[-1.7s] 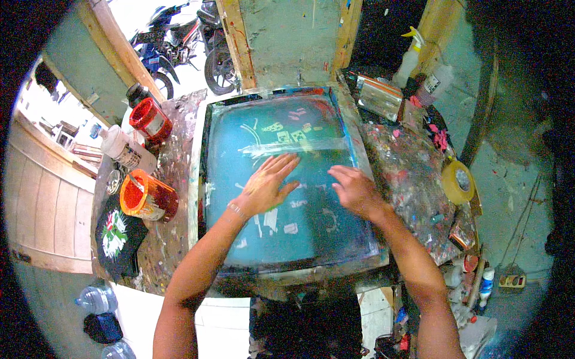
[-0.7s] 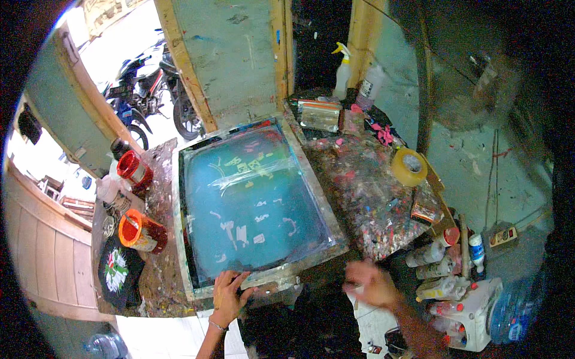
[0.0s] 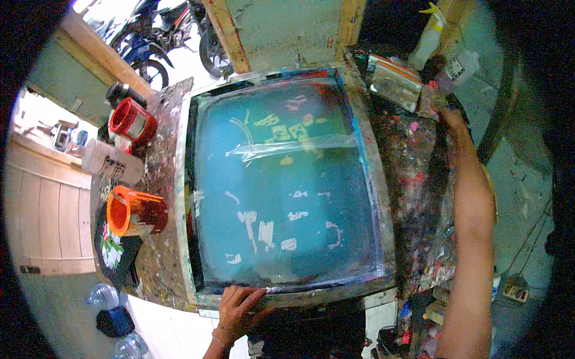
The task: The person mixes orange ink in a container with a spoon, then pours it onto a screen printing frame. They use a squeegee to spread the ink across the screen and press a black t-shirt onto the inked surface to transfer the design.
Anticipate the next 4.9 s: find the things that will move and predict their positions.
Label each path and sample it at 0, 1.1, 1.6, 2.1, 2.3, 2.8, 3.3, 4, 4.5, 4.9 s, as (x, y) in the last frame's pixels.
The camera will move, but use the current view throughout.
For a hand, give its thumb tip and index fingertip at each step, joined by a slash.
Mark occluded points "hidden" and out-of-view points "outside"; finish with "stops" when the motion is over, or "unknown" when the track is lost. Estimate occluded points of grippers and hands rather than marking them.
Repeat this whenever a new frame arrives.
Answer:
orange ink container: (137, 212) (137, 212) (137, 212) (137, 212) (137, 212) (137, 212) (137, 212) (171, 226) (222, 236) (223, 250)
metal spoon: (117, 197) (117, 197) (117, 197) (117, 197) (117, 197) (117, 197) (117, 197) (180, 223) (206, 292) (193, 302)
wooden squeegee: (429, 101) (300, 153) (301, 150) (299, 150) (299, 152) (310, 234) (321, 276) (310, 302) stops
left hand: (268, 310)/(263, 291) (276, 304)/(266, 286) (276, 302)/(266, 283) (275, 302)/(265, 282) (274, 300)/(264, 281) (276, 299)/(265, 279) (170, 219)/(132, 227) (206, 245)/(146, 212) (241, 251)/(183, 217) (225, 265)/(190, 223)
right hand: (430, 103)/(438, 110) (325, 150)/(315, 134) (317, 148)/(309, 132) (318, 149)/(308, 131) (314, 146)/(308, 134) (339, 223)/(329, 213) (348, 285)/(332, 264) (183, 242)/(170, 188) (232, 280)/(232, 277) (249, 294)/(224, 290)

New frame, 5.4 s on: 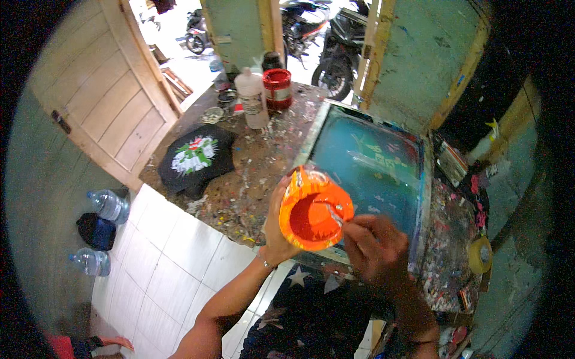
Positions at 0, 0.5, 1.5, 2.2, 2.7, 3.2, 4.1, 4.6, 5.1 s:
orange ink container: (314, 210) (250, 286) (252, 285) (255, 284) (257, 282) (258, 279) stops
metal spoon: (333, 214) (263, 294) (260, 289) (262, 287) (267, 282) (268, 279) (266, 275) hidden hidden
left hand: (318, 228)/(289, 181) (261, 305)/(230, 271) (264, 299)/(238, 272) (267, 300)/(239, 274) (270, 298)/(242, 269) (270, 295)/(243, 268) (269, 295)/(241, 267) stops
right hand: (347, 236)/(347, 229) (261, 292)/(272, 290) (268, 288)/(271, 288) (267, 284)/(273, 286) (271, 285)/(275, 284) (269, 284)/(275, 281) (271, 280)/(276, 279) (278, 284)/(280, 282) (272, 283)/(276, 282)

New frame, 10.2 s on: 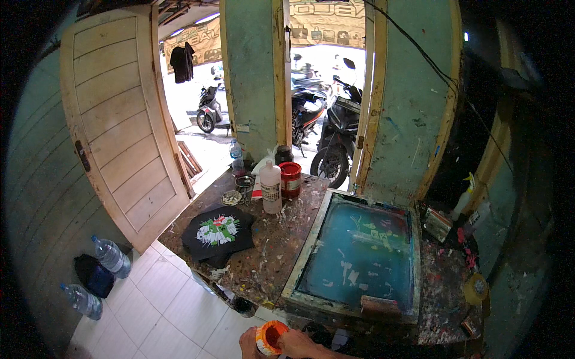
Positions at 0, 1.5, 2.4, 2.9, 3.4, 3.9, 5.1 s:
orange ink container: (271, 338) (272, 341) (262, 337) (265, 334) (266, 331) (261, 332) (259, 336)
metal spoon: hidden (277, 336) (272, 333) (262, 340) (280, 332) (280, 326) (253, 341)
left hand: (285, 354)/(261, 327) (283, 356)/(257, 329) (249, 343)/(250, 319) (268, 341)/(239, 316) (277, 343)/(242, 322) (278, 343)/(237, 323) (280, 350)/(243, 325)
right hand: (283, 345)/(285, 345) (283, 339)/(287, 341) (288, 345)/(280, 340) (277, 346)/(271, 343) (295, 325)/(293, 324) (304, 319)/(302, 316) (280, 349)/(272, 347)

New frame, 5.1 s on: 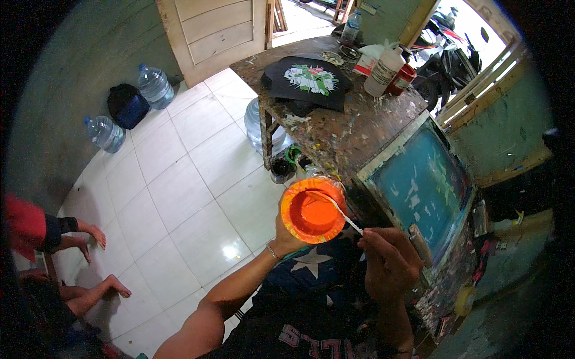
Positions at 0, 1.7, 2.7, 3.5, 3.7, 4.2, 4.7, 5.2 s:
orange ink container: (313, 209) (314, 212) (317, 211) (318, 217) (323, 223) (328, 221) (332, 222) (345, 213)
metal spoon: (341, 214) (333, 211) (321, 220) (334, 222) (334, 233) (353, 224) (374, 227) (361, 222)
left hand: (325, 235)/(301, 189) (325, 236)/(299, 186) (323, 232)/(300, 187) (322, 238)/(307, 196) (323, 247)/(312, 202) (324, 245)/(314, 196) (327, 244)/(325, 192) (338, 234)/(342, 188)
right hand: (366, 237)/(366, 230) (341, 228)/(340, 222) (330, 231)/(330, 226) (336, 236)/(335, 232) (334, 237)/(336, 233) (358, 231)/(359, 227) (379, 237)/(383, 230) (367, 227)/(369, 221)

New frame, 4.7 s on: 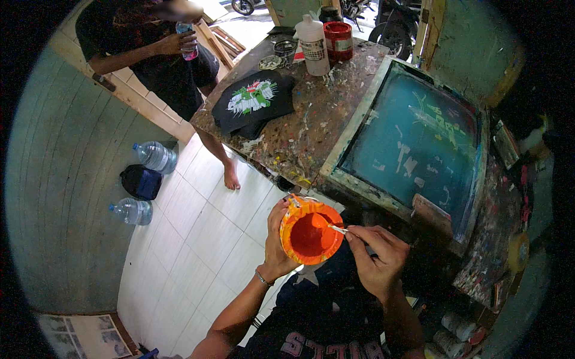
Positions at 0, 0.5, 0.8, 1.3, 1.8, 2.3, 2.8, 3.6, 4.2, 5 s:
orange ink container: (311, 230) (314, 219) (327, 195) (412, 132) (428, 116) (423, 111) (416, 107) (421, 113) (432, 120) (441, 114)
metal spoon: (337, 228) (326, 225) (345, 204) (437, 140) (468, 130) (484, 143) (468, 125) (478, 134) (482, 130) (445, 115)
left hand: (319, 251)/(286, 206) (322, 239)/(291, 199) (336, 217)/(306, 169) (408, 155)/(399, 104) (422, 135)/(419, 92) (418, 128)/(413, 87) (415, 130)/(402, 85) (419, 136)/(409, 91) (424, 138)/(422, 97) (437, 132)/(430, 88)
right hand: (348, 236)/(350, 228) (335, 228)/(337, 221) (359, 200)/(357, 195) (460, 138)/(454, 137) (491, 137)/(488, 135) (503, 149)/(501, 147) (490, 130)/(487, 129) (499, 142)/(495, 138) (504, 139)/(501, 138) (449, 110)/(448, 111)

